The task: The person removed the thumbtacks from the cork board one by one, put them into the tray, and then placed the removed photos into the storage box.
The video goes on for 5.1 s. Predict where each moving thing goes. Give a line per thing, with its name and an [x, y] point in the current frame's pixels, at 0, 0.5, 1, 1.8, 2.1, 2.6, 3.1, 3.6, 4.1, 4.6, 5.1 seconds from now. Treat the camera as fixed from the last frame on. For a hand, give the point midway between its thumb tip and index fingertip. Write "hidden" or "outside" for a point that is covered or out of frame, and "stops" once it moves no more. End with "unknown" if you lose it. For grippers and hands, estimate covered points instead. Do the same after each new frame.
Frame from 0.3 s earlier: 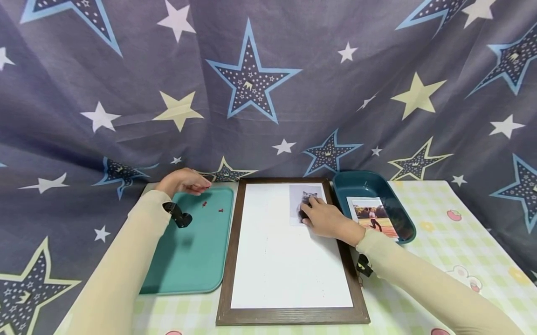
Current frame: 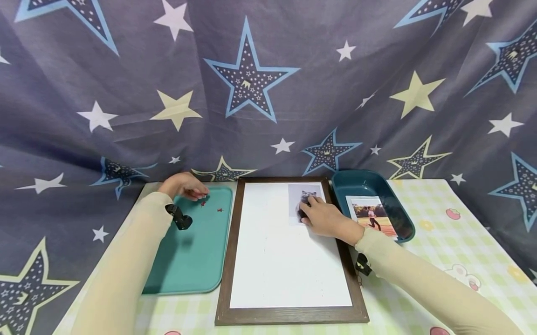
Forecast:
red thumbtack: [206, 196] [211, 199] [212, 201] [213, 201] [213, 201] [215, 199] [226, 200] stops
left hand: [204, 192] [208, 197] [209, 199] [208, 200] [208, 199] [208, 198] [208, 197] [208, 197] [212, 184] [243, 176] [267, 184]

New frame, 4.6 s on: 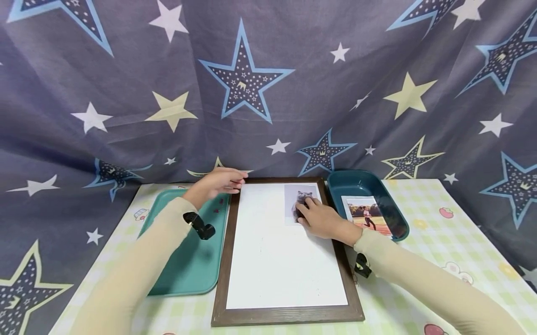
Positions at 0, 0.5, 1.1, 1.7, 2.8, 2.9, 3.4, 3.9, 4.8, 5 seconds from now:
left hand: [239, 176] [263, 185] [274, 189] [273, 189] [273, 190] [273, 190] [275, 189] [279, 190] stops

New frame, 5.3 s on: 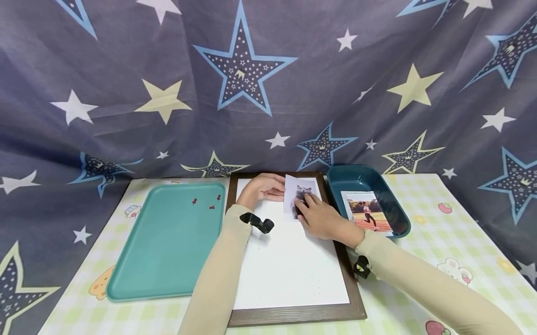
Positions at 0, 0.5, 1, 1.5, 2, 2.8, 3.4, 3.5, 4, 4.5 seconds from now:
gray cat photo: [301, 199] [301, 199] [301, 199] [302, 199] [302, 199] [302, 198] [301, 196] [302, 196] [303, 190] [306, 182]
left hand: [279, 186] [279, 187] [279, 188] [279, 188] [279, 187] [278, 186] [278, 184] [277, 183] [278, 178] [279, 169]
right hand: [290, 208] [291, 207] [290, 207] [302, 190] [351, 169] [380, 185] [381, 186] [380, 186] [380, 187] [382, 192]

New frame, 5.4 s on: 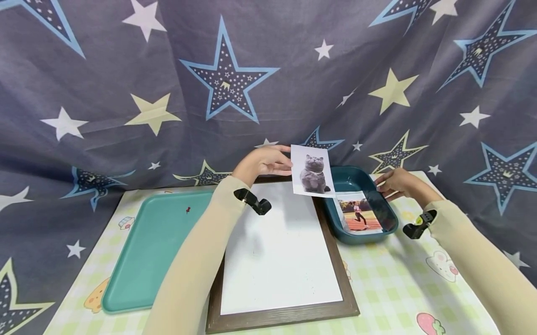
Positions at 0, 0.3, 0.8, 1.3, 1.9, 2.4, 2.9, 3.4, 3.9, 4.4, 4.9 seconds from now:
gray cat photo: [312, 171] [319, 171] [329, 180] [337, 187] [340, 190] [343, 193] [344, 197] [345, 199] [346, 199] [349, 200] [352, 201]
left hand: [285, 158] [293, 157] [305, 165] [313, 170] [318, 174] [322, 179] [325, 183] [324, 185] [326, 188] [328, 188] [330, 189]

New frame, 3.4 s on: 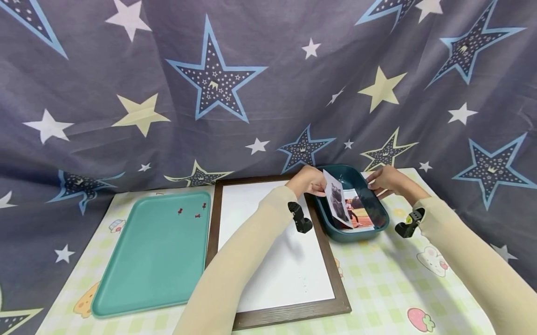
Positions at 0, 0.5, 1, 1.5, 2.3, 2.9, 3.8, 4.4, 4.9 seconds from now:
gray cat photo: [337, 197] [338, 198] [341, 199] [344, 199] [347, 202] [348, 205] stops

